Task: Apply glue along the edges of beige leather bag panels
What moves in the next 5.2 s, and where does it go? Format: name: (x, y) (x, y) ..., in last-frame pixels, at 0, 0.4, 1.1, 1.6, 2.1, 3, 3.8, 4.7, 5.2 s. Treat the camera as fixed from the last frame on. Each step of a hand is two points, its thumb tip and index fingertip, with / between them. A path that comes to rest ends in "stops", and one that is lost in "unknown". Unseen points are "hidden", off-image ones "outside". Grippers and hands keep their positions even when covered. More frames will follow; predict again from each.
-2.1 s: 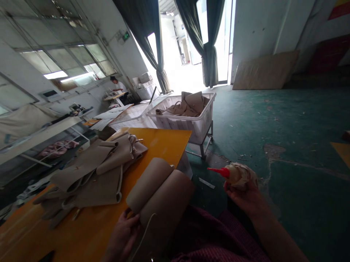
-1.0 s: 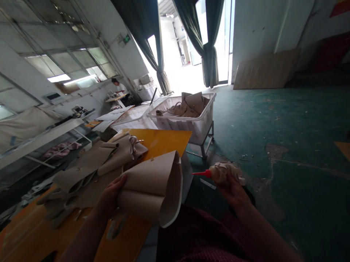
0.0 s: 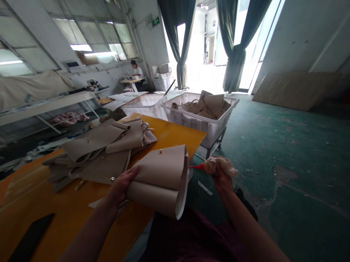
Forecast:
glue bottle with red nozzle: (217, 167) (216, 169) (214, 168) (216, 178) (216, 189) (219, 208) (220, 188) (230, 200) (242, 191)
beige leather bag with rolled side: (159, 180) (159, 180) (159, 182) (159, 183) (158, 184) (158, 189) (158, 187) (163, 179) (165, 146)
left hand: (141, 168)/(143, 169) (139, 169)/(143, 169) (141, 171)/(142, 172) (141, 172)/(143, 173) (142, 173)/(143, 174) (141, 184)/(141, 185) (140, 189)/(142, 187) (156, 169)/(157, 167) (153, 130)/(151, 128)
right hand: (215, 163)/(218, 159) (213, 165)/(214, 162) (213, 164)/(214, 161) (215, 174)/(217, 173) (213, 186)/(217, 183) (214, 208)/(220, 203) (218, 185)/(222, 184) (228, 196)/(230, 194) (242, 187)/(244, 184)

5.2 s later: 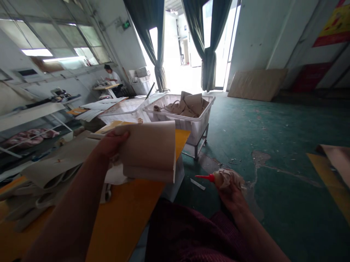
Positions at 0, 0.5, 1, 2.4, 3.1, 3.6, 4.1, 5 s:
glue bottle with red nozzle: (226, 180) (208, 170) (204, 164) (206, 176) (207, 180) (208, 183) stops
beige leather bag with rolled side: (148, 151) (152, 174) stops
left hand: (133, 137)/(131, 135) (138, 183)/(136, 181) stops
right hand: (226, 176)/(227, 173) (207, 164)/(209, 165) (201, 159)/(205, 159) (204, 172)/(206, 170) (205, 177)/(207, 176) (205, 179)/(211, 178) (206, 178)/(210, 177) (207, 181)/(212, 180)

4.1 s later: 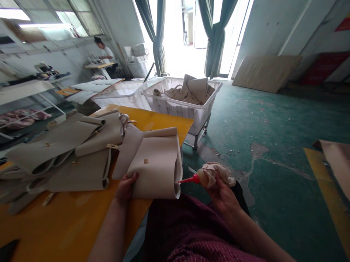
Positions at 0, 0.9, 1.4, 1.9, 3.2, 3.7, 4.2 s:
glue bottle with red nozzle: (213, 176) (218, 177) hidden hidden (186, 125) stops
beige leather bag with rolled side: (154, 164) (153, 165) (153, 166) (153, 164) (150, 170) (151, 169) (145, 172)
left hand: (139, 174)/(138, 172) (138, 174)/(138, 172) (138, 174)/(138, 172) (138, 174)/(138, 172) (130, 177)/(131, 175) (129, 179)/(133, 176) (124, 176)/(133, 169)

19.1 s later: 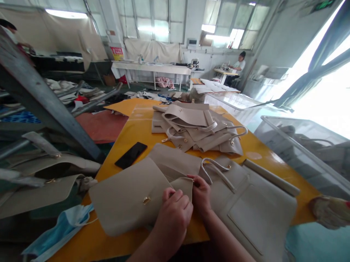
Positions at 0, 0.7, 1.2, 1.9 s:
beige leather bag panel with gold clasp: (141, 195) (138, 182) (134, 157) (154, 162)
left hand: (183, 204)/(190, 215) (170, 170)/(175, 176) (164, 133)/(162, 137) (247, 169)/(243, 162)
right hand: (189, 182)/(189, 183) (189, 187)/(190, 176) (264, 244)/(261, 241) (270, 249)/(258, 238)

